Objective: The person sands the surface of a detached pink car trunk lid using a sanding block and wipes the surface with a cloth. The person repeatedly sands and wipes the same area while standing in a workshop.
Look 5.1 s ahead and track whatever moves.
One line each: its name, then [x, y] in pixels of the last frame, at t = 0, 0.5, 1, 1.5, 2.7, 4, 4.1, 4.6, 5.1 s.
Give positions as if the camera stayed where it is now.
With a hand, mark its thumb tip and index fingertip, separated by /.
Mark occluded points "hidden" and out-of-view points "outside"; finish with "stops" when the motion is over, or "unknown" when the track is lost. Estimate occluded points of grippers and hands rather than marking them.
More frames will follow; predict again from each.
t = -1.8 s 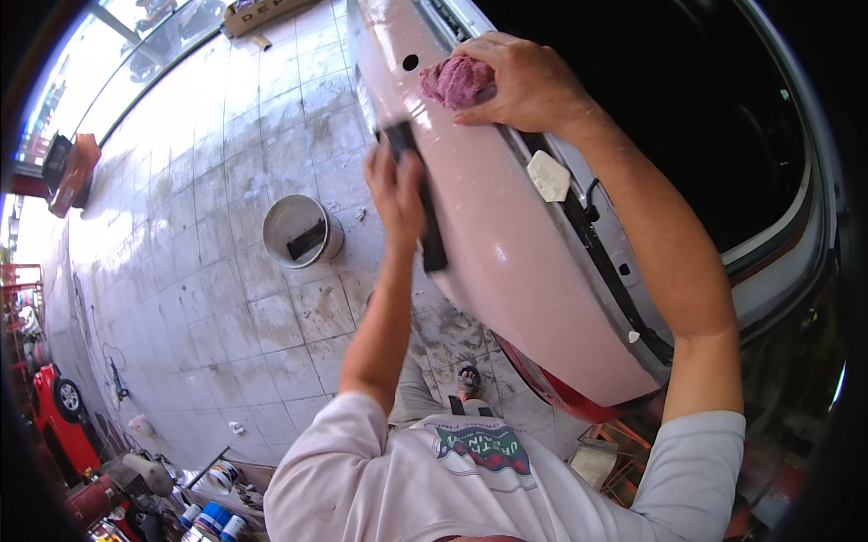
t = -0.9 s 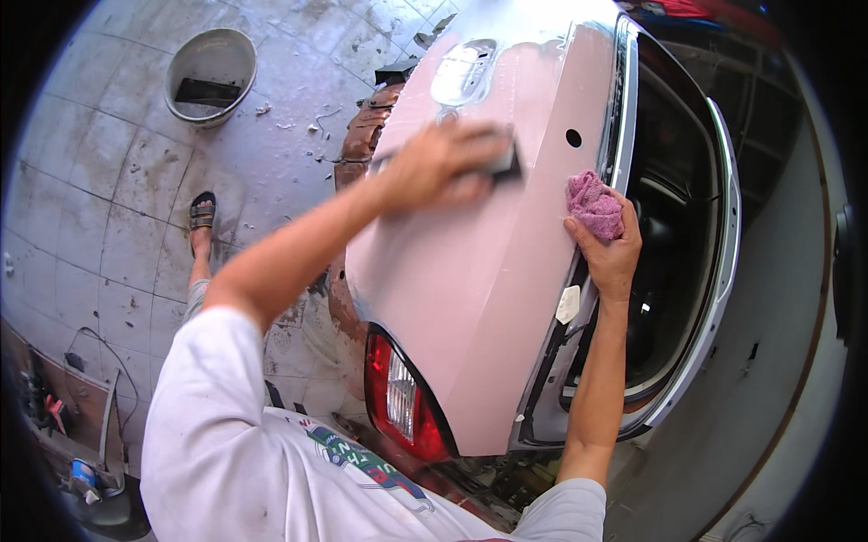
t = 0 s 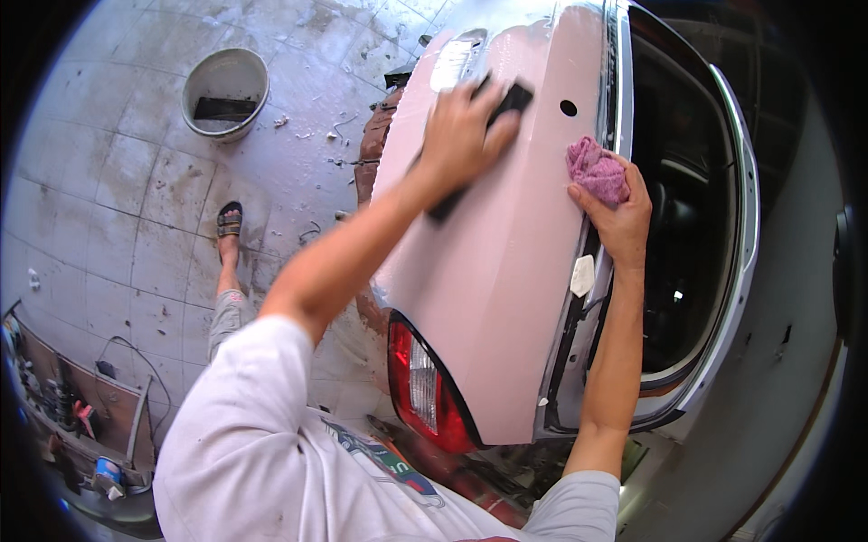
black and white sanding block: [475, 149] [464, 53] [438, 280] [449, 222] [462, 39] [468, 47] [474, 45] [448, 202] [434, 302]
pink cloth: [597, 171] [586, 163] [570, 151] [575, 151] [570, 149] [583, 153] [583, 154] [591, 168] [591, 158]
left hand: [515, 123]/[496, 85] [502, 18]/[479, 17] [456, 263]/[455, 210] [478, 232]/[473, 164] [504, 8]/[483, 19] [503, 19]/[489, 10] [505, 11]/[481, 8] [483, 182]/[475, 132] [460, 315]/[457, 262]
right hand: [570, 187]/[601, 157] [556, 180]/[591, 145] [546, 169]/[585, 137] [550, 168]/[594, 135] [545, 165]/[591, 134] [554, 172]/[591, 138] [555, 172]/[590, 139] [563, 184]/[594, 155] [563, 174]/[597, 144]

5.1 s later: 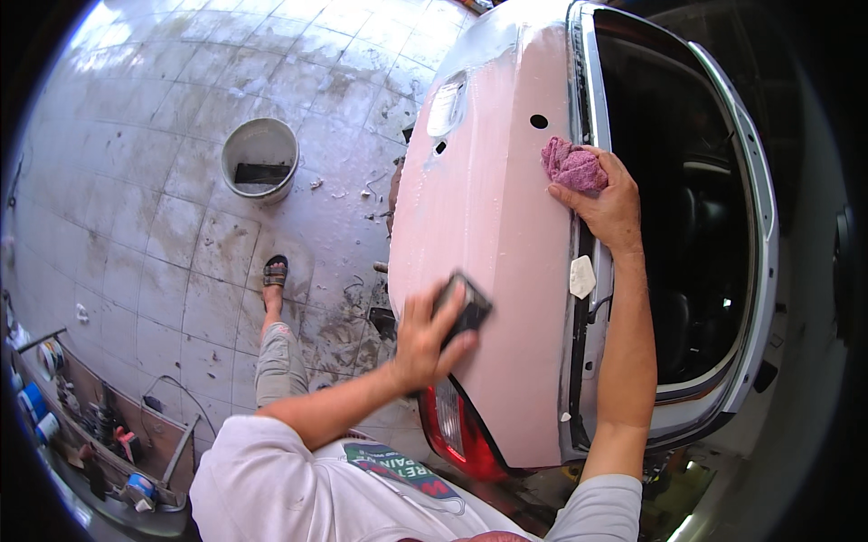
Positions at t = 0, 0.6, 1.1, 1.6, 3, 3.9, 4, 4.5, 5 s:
black and white sanding block: [445, 325] [459, 210] [453, 88] [435, 301] [431, 343] [419, 194] [418, 146] [417, 250] [394, 313]
pink cloth: [574, 165] [570, 168] [558, 163] [556, 158] [564, 153] [594, 169] [590, 160] [614, 181] [615, 174]
left hand: [472, 336]/[462, 285] [482, 179]/[475, 155] [481, 53]/[471, 60] [448, 296]/[445, 246] [448, 345]/[434, 301] [433, 155]/[421, 138] [428, 110]/[420, 104] [435, 220]/[417, 197] [415, 302]/[399, 273]
right hand: [549, 187]/[578, 151] [550, 187]/[581, 151] [535, 185]/[570, 146] [534, 181]/[568, 147] [540, 180]/[574, 138] [574, 191]/[595, 154] [572, 183]/[590, 146] [593, 201]/[615, 164] [595, 196]/[615, 158]

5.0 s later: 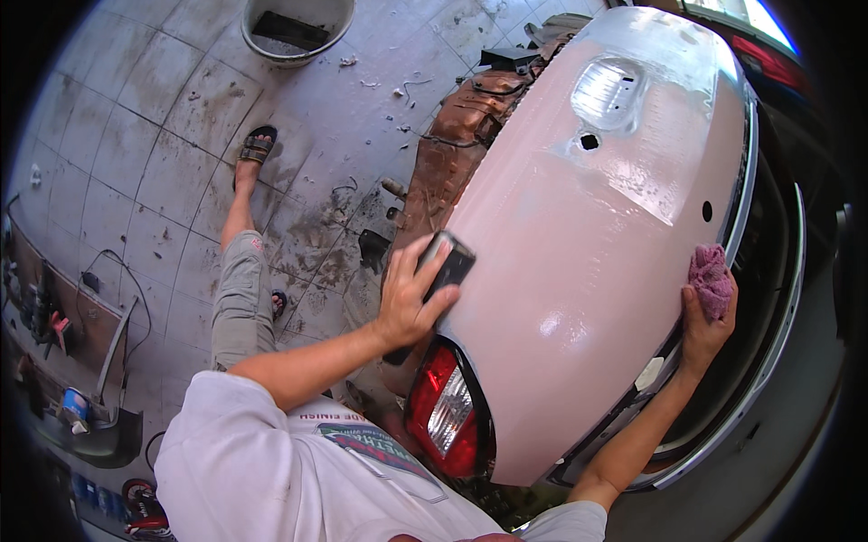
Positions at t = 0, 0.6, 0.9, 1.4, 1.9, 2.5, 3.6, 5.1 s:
black and white sanding block: [426, 293] [455, 241] [496, 172] [429, 291] [497, 174] [547, 78] [453, 247] [479, 172]
pink cloth: [709, 280] [709, 289] [710, 300] [710, 294] [712, 297] [711, 301] [713, 318] [717, 312]
left hand: [456, 290]/[448, 244] [488, 228]/[481, 186] [534, 142]/[522, 110] [457, 291]/[453, 247] [533, 151]/[524, 121] [576, 57]/[562, 45] [487, 240]/[480, 195] [517, 147]/[513, 116]
right hand: [684, 287]/[715, 263] [691, 295]/[712, 275] [692, 303]/[708, 285] [692, 296]/[709, 279] [694, 296]/[710, 281] [692, 297]/[708, 287] [695, 322]/[705, 308] [696, 317]/[710, 298]

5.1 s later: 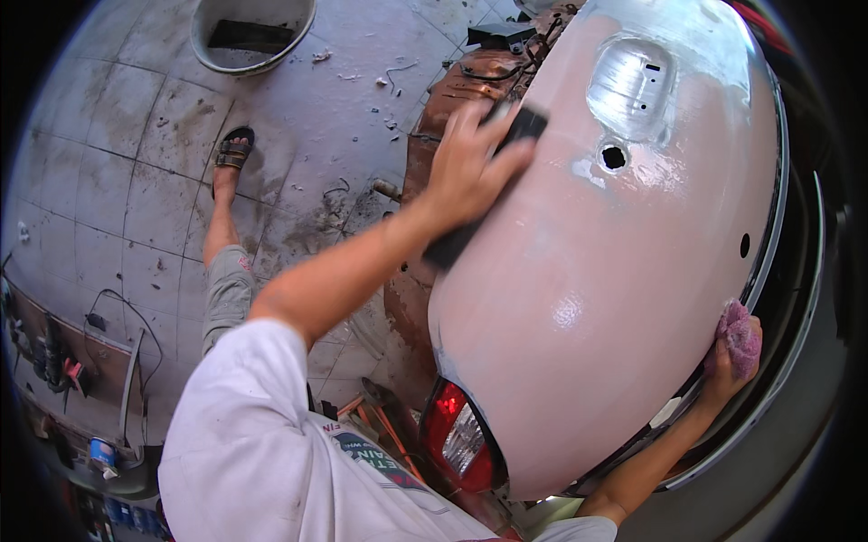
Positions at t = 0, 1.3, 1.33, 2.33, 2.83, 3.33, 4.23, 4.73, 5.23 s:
black and white sanding block: [483, 184] [519, 173] [515, 222] [473, 236] [429, 332] [503, 170] [434, 308] [499, 181] [543, 59]
pink cloth: [738, 337] [727, 304] [727, 308] [723, 319] [737, 315] [742, 310] [740, 321] stops
left hand: [527, 153]/[519, 113] [567, 137]/[544, 93] [554, 191]/[539, 137] [511, 208]/[499, 159] [463, 318]/[452, 272] [543, 137]/[526, 100] [473, 297]/[465, 248] [538, 150]/[529, 110] [581, 40]/[566, 25]
right hand: [717, 342]/[732, 320] [708, 315]/[725, 303] [708, 312]/[724, 300] [707, 314]/[722, 308] [718, 312]/[730, 302] [726, 306]/[737, 287] [719, 316]/[732, 304] stops

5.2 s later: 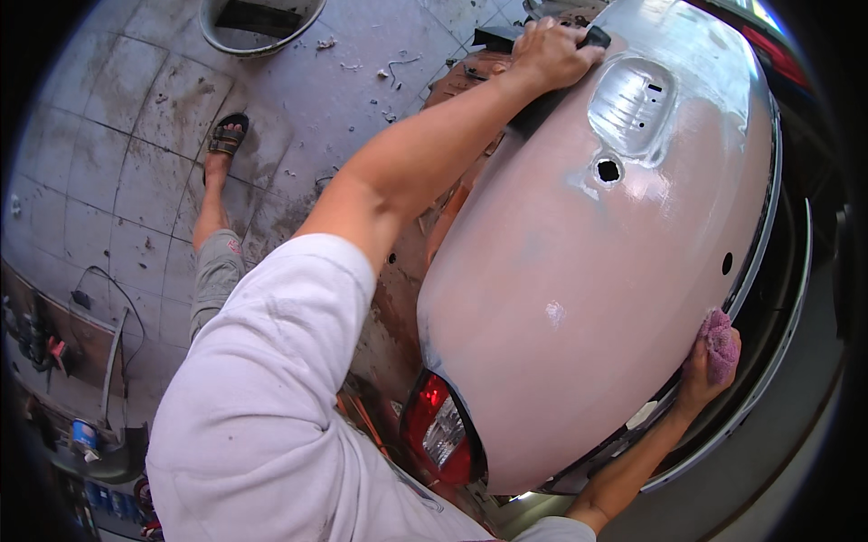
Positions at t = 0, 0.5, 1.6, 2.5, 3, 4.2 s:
black and white sanding block: [556, 79] [452, 260] [557, 95] [413, 64] [121, 251] [129, 309]
pink cloth: [719, 344] [713, 346] [716, 342] [698, 350] [329, 47] [420, 15]
left hand: [595, 66]/[583, 49] [494, 248]/[494, 200] [599, 76]/[584, 58] [423, 4]/[458, 37] [133, 222]/[125, 225] [134, 273]/[137, 282]
right hand: [697, 337]/[713, 325] [696, 343]/[710, 333] [698, 339]/[712, 324] [686, 344]/[704, 338] [321, 65]/[344, 37] [411, 27]/[422, 6]

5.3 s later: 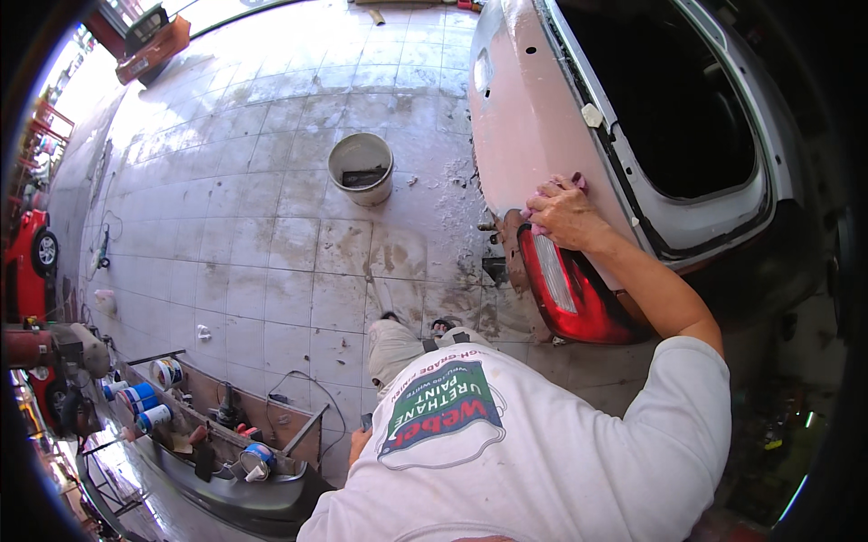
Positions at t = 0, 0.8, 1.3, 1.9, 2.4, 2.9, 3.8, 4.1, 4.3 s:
black and white sanding block: [366, 425] [427, 274] [635, 289] [697, 258] [716, 286] [724, 294] [721, 292] [716, 289] [710, 280]
pink cloth: [559, 198] [496, 285] [654, 325] [683, 293] [701, 270] [708, 278] [706, 277] hidden hidden
left hand: [378, 425]/[363, 430] [442, 237]/[440, 235] [636, 247]/[619, 224] [540, 115]/[511, 110] [526, 166]/[513, 147] [507, 174]/[495, 162] [560, 179]/[529, 152] [531, 80]/[509, 75] [543, 114]/[516, 101]
right hand: [541, 228]/[537, 220] [496, 259]/[488, 259] [652, 288]/[643, 283] [727, 259]/[718, 245] [738, 283]/[721, 263] [745, 284]/[725, 264] [744, 285]/[723, 267] [741, 287]/[730, 273] [736, 281]/[724, 270]

